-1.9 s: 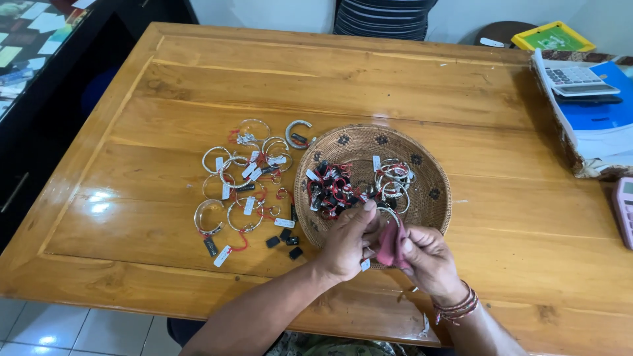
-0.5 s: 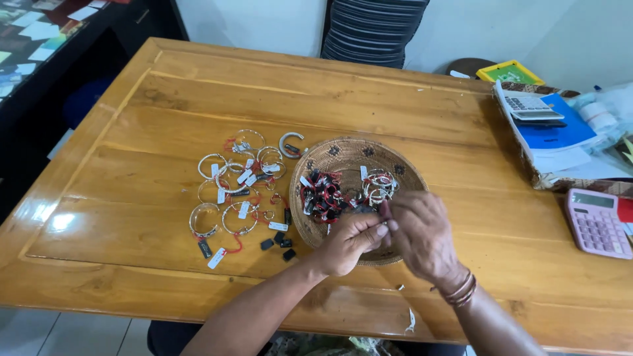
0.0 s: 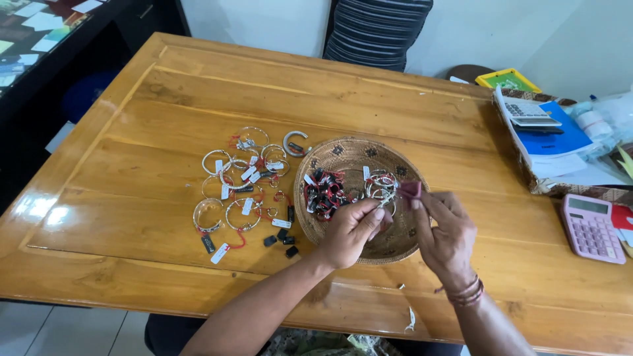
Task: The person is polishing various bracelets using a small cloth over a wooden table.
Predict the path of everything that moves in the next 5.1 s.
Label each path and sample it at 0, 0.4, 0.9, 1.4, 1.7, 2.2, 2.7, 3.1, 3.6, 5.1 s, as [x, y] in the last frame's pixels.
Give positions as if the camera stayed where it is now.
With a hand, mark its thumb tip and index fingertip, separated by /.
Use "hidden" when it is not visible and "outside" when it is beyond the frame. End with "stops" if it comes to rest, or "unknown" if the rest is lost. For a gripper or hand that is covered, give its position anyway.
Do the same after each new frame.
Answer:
maroon polishing cloth: [409, 190] [392, 207] [393, 210] [407, 204] [394, 213] [388, 196] [399, 207] [397, 209] [413, 212] [399, 225]
silver bracelet with tag: [392, 200] [397, 211] [384, 203] [388, 213] [391, 207] [382, 208] [394, 218] [395, 219] [404, 212] [393, 231]
left hand: [382, 211]/[388, 227] [388, 220]/[387, 235] [380, 215]/[373, 229] [383, 218]/[375, 231] [381, 222]/[379, 233] [376, 224]/[376, 228] [389, 230]/[386, 234] [385, 230]/[383, 233] [391, 223]/[397, 200] [384, 222]/[383, 238]
right hand: [414, 204]/[409, 203] [400, 205]/[395, 211] [408, 214]/[387, 218] [406, 215]/[398, 223] [399, 221]/[393, 217] [391, 199]/[389, 211] [402, 203]/[400, 222] [403, 205]/[400, 219] [414, 194]/[411, 221] [399, 218]/[392, 203]

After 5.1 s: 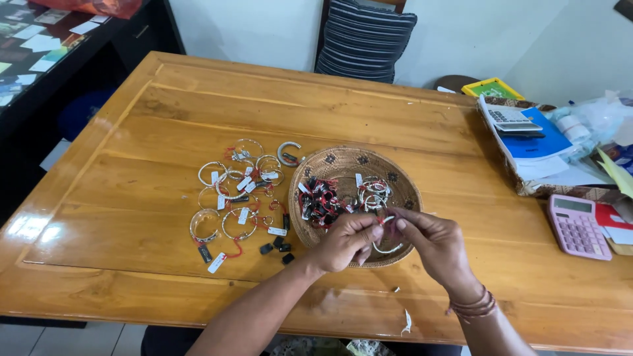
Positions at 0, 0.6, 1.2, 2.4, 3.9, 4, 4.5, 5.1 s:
maroon polishing cloth: [394, 229] [393, 229] [389, 231] [374, 239] [368, 212] [367, 236] hidden hidden
silver bracelet with tag: [388, 235] [380, 235] [382, 234] [366, 243] [370, 227] hidden hidden hidden
left hand: [379, 226]/[378, 242] [380, 225]/[377, 244] [372, 225]/[376, 241] [351, 234]/[357, 254] [369, 234]/[373, 240] [369, 234]/[370, 243] [368, 229]/[367, 237] [363, 234]/[357, 246]
right hand: [393, 223]/[386, 208] [394, 226]/[389, 220] [395, 227]/[387, 218] [379, 232]/[371, 241] [369, 224]/[363, 216] [370, 224]/[364, 215] [370, 225]/[365, 216] [363, 232]/[358, 217]

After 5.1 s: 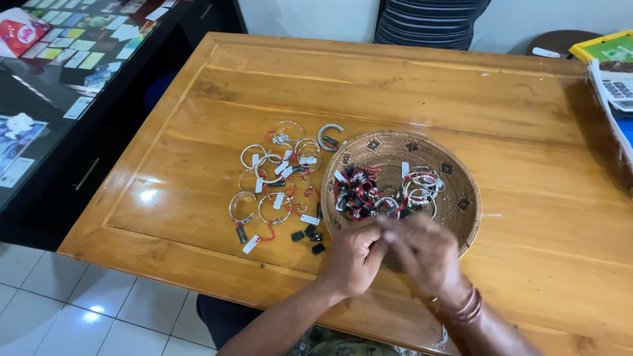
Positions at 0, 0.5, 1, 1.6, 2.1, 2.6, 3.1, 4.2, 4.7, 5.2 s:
maroon polishing cloth: hidden [429, 210] [461, 194] [472, 189] [469, 187] [466, 190] [446, 200] [427, 217] [431, 214] [428, 225]
silver bracelet with tag: hidden [339, 175] [317, 116] [315, 123] stops
silver bracelet with tag: [420, 205] [420, 205] [420, 205] [420, 205] [420, 205] [423, 195] [430, 189] [419, 203] [420, 208] [421, 201]
left hand: [389, 236]/[382, 248] [343, 182]/[345, 191] [308, 125]/[311, 134] [321, 135]/[315, 136] [414, 189]/[409, 187] [417, 188]/[413, 189] [417, 186]/[417, 187] [417, 194]/[419, 203] [419, 200]/[420, 204] [406, 189]/[411, 191]
right hand: [391, 233]/[386, 215] [435, 204]/[431, 190] [464, 187]/[459, 175] [483, 181]/[478, 172] [477, 186]/[475, 174] [469, 191]/[467, 182] [446, 196]/[440, 197] [427, 202]/[423, 221] [427, 203]/[420, 222] [434, 211]/[417, 217]

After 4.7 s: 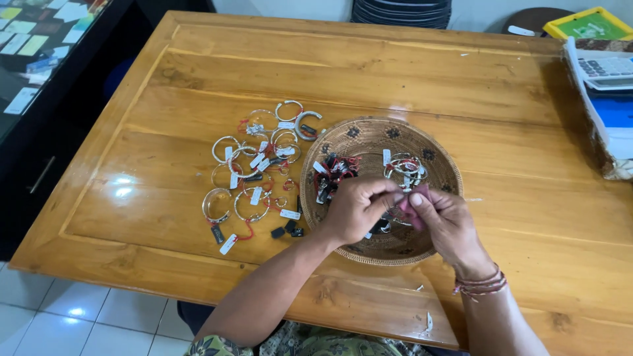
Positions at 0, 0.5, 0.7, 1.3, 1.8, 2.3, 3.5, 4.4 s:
maroon polishing cloth: [414, 206] [412, 218] [422, 210] [412, 220] [410, 207] [408, 207] [417, 204] [402, 204]
silver bracelet with tag: [404, 201] [404, 193] [405, 191] [394, 205] [398, 205] [396, 201] [407, 196] [402, 185]
left hand: [402, 193]/[403, 197] [388, 180]/[393, 183] [390, 181]/[394, 184] [397, 197]/[401, 195] [394, 202]/[397, 202] [398, 207]/[402, 205] [396, 197]/[400, 188] [396, 185]/[395, 178]
right hand: [410, 195]/[404, 214] [418, 203]/[401, 210] [426, 191]/[407, 201] [409, 204]/[400, 224] [404, 192]/[403, 216] [401, 192]/[400, 212] [424, 188]/[410, 186] [398, 202]/[392, 193]

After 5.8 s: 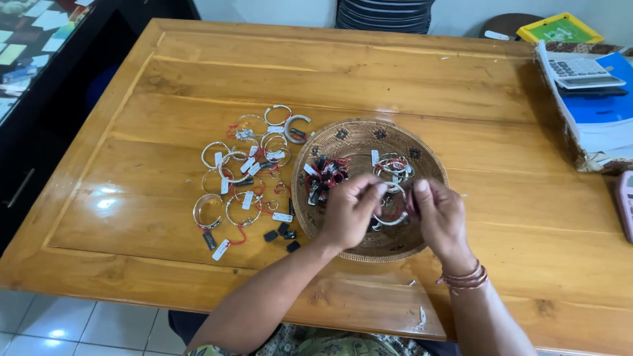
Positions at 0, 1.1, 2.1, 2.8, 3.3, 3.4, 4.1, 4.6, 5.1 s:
maroon polishing cloth: [411, 203] [400, 196] [414, 193] [409, 192] [424, 194] [420, 191] [407, 210] [409, 211] [417, 205]
silver bracelet with tag: [390, 204] [386, 207] [397, 205] [398, 210] [408, 212] [405, 211] [391, 214] [393, 218] [400, 214]
left hand: [382, 186]/[388, 194] [382, 183]/[389, 191] [395, 207]/[402, 201] [397, 216]/[408, 209] [400, 220]/[411, 213] [398, 218]/[410, 209] [388, 204]/[399, 203] [386, 206]/[391, 212] [390, 205]/[393, 204]
right hand: [417, 181]/[403, 191] [394, 188]/[382, 204] [408, 181]/[402, 196] [410, 191]/[407, 192] [415, 181]/[406, 197] [407, 186]/[400, 192] [400, 201]/[396, 194] [397, 203]/[395, 198] [403, 197]/[402, 196]

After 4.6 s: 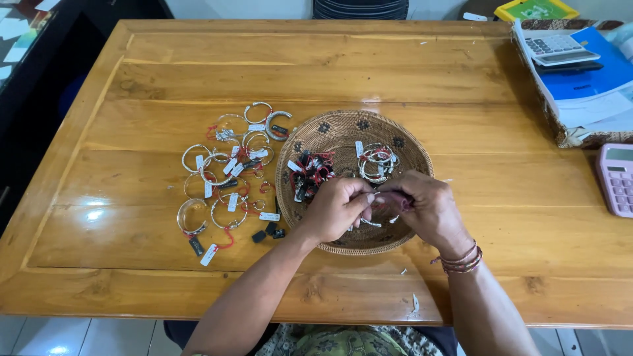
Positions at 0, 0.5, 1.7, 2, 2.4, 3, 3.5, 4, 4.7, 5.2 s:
maroon polishing cloth: [394, 201] [401, 195] [400, 189] [399, 187] [400, 189] [404, 186] [398, 189] [380, 221] [375, 202] [387, 199]
silver bracelet with tag: [379, 209] [385, 204] [388, 202] [387, 204] [388, 203] [376, 192] [372, 196] [363, 197] [364, 178] [372, 189]
left hand: [371, 197]/[377, 203] [375, 196]/[379, 194] [375, 193]/[381, 185] [379, 203]/[387, 179] [379, 196]/[378, 168] [367, 179]/[369, 169] [367, 181]/[373, 172] [361, 171]/[370, 180] [352, 170]/[360, 164] [365, 181]/[371, 181]
right hand: [382, 193]/[379, 189] [387, 187]/[386, 186] [386, 186]/[396, 197] [384, 188]/[386, 188] [382, 185]/[379, 183] [384, 195]/[383, 173] [384, 189]/[380, 193] [370, 213]/[367, 203] [356, 204]/[367, 188] [372, 190]/[382, 200]

